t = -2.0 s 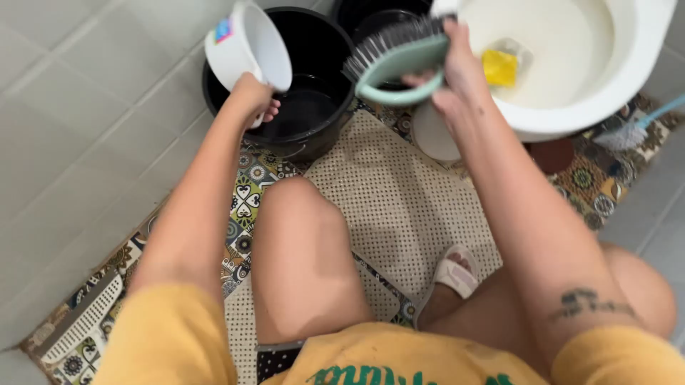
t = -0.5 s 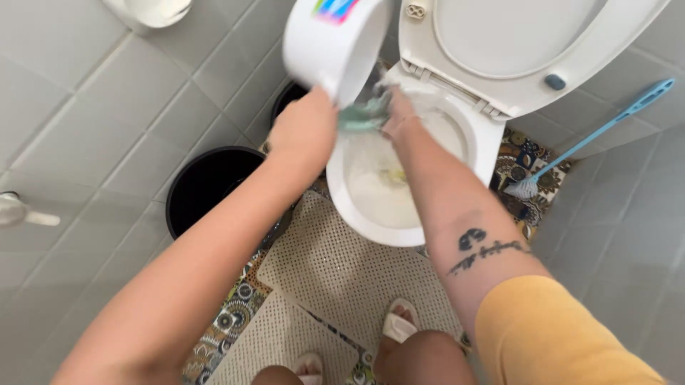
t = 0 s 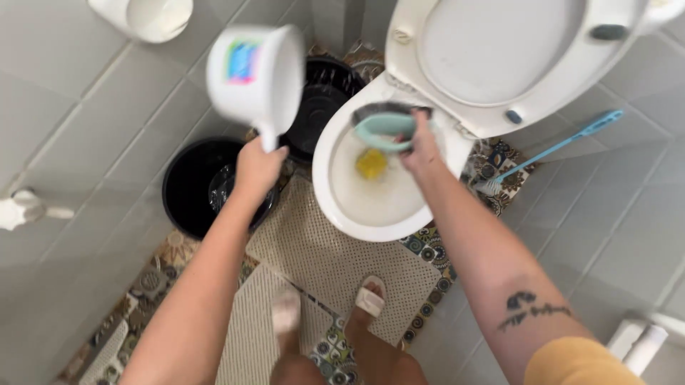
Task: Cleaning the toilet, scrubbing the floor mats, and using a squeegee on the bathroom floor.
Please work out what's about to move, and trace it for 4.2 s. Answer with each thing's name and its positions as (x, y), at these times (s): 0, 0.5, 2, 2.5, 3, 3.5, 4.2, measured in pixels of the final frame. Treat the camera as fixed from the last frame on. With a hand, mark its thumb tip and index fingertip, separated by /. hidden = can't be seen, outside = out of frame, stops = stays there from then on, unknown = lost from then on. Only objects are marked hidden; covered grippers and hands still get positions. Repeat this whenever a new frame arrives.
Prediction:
white plastic water dipper: (257, 77) (199, 194) outside outside (294, 13) (283, 14) (317, 28)
mint green scrub brush: (387, 126) (269, 189) (476, 15) (410, 79) (386, 75) (367, 113) outside
left hand: (289, 145)/(283, 138) (218, 209)/(215, 211) outside (395, 8)/(370, 10) (331, 73)/(324, 79) (321, 93)/(316, 88) (347, 106)/(342, 94)
right hand: (419, 107)/(409, 119) (272, 168)/(284, 170) outside (437, 48)/(433, 71) (432, 44)/(418, 58) (396, 87)/(336, 115) outside

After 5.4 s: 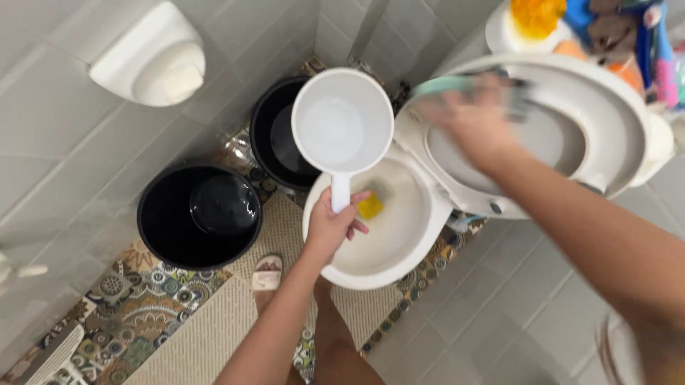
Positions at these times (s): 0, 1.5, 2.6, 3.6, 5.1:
white plastic water dipper: (342, 124) (341, 153) (336, 165) (347, 165) (393, 165)
mint green scrub brush: (466, 96) (429, 119) (419, 151) (422, 120) (625, 198)
left hand: (353, 208)/(349, 190) (344, 229)/(343, 211) (341, 243)/(341, 221) (349, 242)/(348, 220) (380, 249)/(381, 222)
right hand: (451, 123)/(422, 104) (427, 131)/(399, 118) (412, 167)/(389, 154) (424, 140)/(404, 123) (580, 223)/(660, 212)

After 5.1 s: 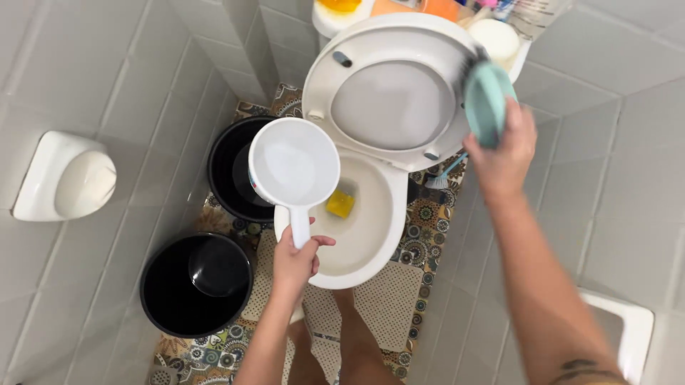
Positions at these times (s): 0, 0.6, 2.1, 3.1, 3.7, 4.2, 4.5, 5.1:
white plastic water dipper: (294, 166) (324, 144) (228, 194) (188, 293) (220, 263) (215, 249) (241, 181) (276, 141)
mint green scrub brush: (485, 98) (475, 132) (430, 208) (294, 248) (280, 260) (273, 233) (294, 209) (342, 153)
white toilet seat: (393, 96) (395, 92) (339, 218) stops
left hand: (316, 241)/(312, 218) (354, 219)/(350, 213) (282, 256)/(272, 245) (209, 310)/(215, 322) (234, 279)/(235, 279) (233, 304)/(225, 311) (258, 240)/(246, 247) (285, 202)/(274, 209)
right hand: (470, 136)/(509, 97) (443, 142)/(499, 153) (426, 227)/(448, 189) (297, 264)/(303, 230) (280, 279)/(290, 244) (288, 252)/(270, 228) (290, 201)/(285, 183) (355, 178)/(344, 151)

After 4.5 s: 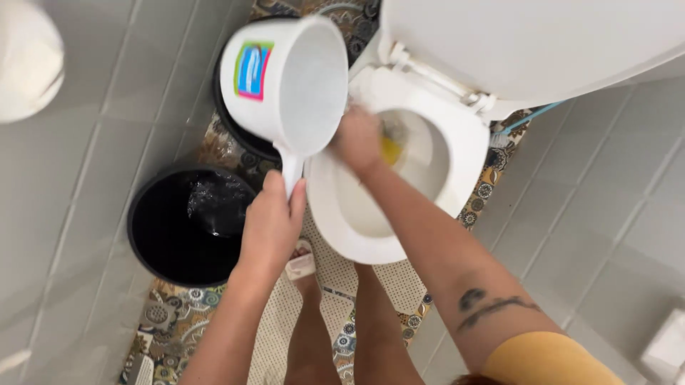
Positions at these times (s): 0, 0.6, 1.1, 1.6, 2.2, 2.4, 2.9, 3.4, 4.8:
white plastic water dipper: (285, 88) (351, 24) (343, 12) (342, 15) (358, 30) (391, 34) (529, 64) (460, 54) (303, 109)
mint green scrub brush: (345, 145) (423, 73) (410, 54) (435, 83) (409, 60) (447, 84) (523, 129) (511, 108) (442, 80)
left hand: (303, 184)/(284, 192) (352, 132)/(332, 140) (361, 118)/(339, 126) (363, 123)/(341, 129) (376, 134)/(356, 142) (403, 138)/(380, 146) (482, 168)/(465, 171) (448, 156)/(431, 135) (322, 171)/(331, 200)
right hand: (336, 134)/(333, 107) (430, 113)/(431, 68) (402, 97)/(428, 44) (427, 123)/(447, 70) (401, 96)/(411, 36) (453, 121)/(456, 70) (492, 144)/(507, 107) (509, 150)/(520, 105) (454, 117)/(460, 78)

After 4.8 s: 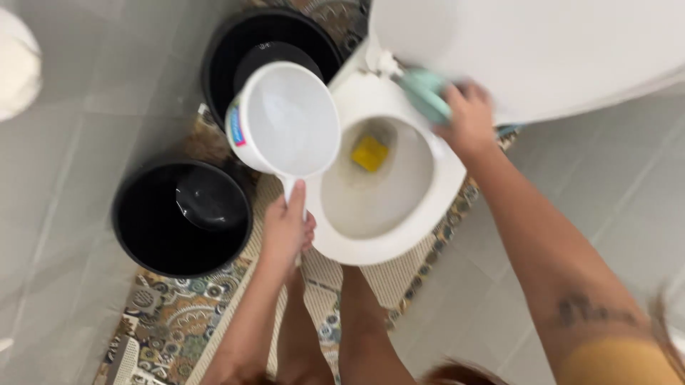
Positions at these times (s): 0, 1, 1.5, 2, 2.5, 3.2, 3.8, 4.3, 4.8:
white plastic water dipper: (284, 122) (294, 118) (263, 136) (168, 231) (211, 189) (204, 148) (245, 54) (285, 55) (293, 48)
mint green scrub brush: (426, 94) (401, 81) (430, 96) (336, 103) (390, 76) (334, 73) (343, 54) (355, 79) (361, 85)
left hand: (300, 183)/(308, 211) (313, 182)/(322, 206) (281, 194)/(292, 213) (185, 248)/(195, 257) (243, 205)/(239, 206) (231, 219)/(228, 223) (281, 162)/(270, 166) (310, 152)/(295, 157) (315, 151)/(299, 158)
right hand: (436, 130)/(443, 94) (399, 119)/(425, 75) (420, 132)/(441, 102) (334, 128)/(357, 69) (382, 107)/(405, 96) (327, 109)/(335, 45) (340, 93)/(336, 38) (355, 129)/(335, 82) (371, 125)/(346, 89)

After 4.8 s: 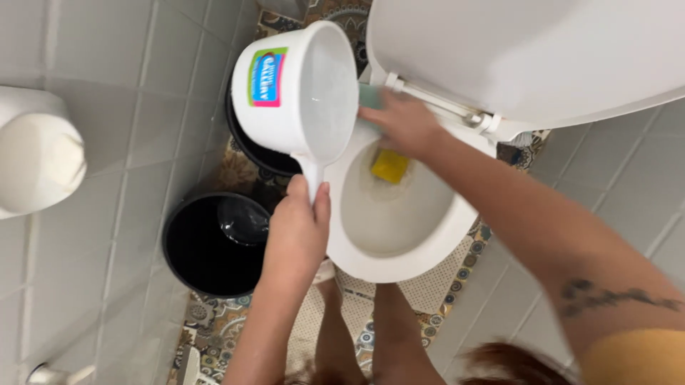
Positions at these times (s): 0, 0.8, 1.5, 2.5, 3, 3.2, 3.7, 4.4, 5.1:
white plastic water dipper: (295, 94) (364, 77) (449, 174) (339, 272) (300, 268) (288, 259) (275, 246) (235, 263) (216, 268)
mint green scrub brush: (371, 105) (421, 172) (456, 220) (395, 277) (414, 269) (379, 268) (413, 268) (356, 268) (317, 173)
left hand: (326, 188)/(313, 194) (379, 182)/(360, 186) (423, 258)/(403, 257) (301, 343)/(290, 338) (288, 350)/(279, 348) (284, 343)/(275, 343) (281, 327)/(271, 330) (256, 325)/(256, 331) (241, 327)/(242, 327)
right hand: (386, 142)/(357, 111) (375, 154)/(370, 122) (449, 231)/(465, 201) (372, 281)/(405, 263) (390, 278)/(431, 279) (363, 292)/(394, 269) (385, 279)/(429, 274) (359, 294)/(361, 265) (326, 206)/(334, 165)

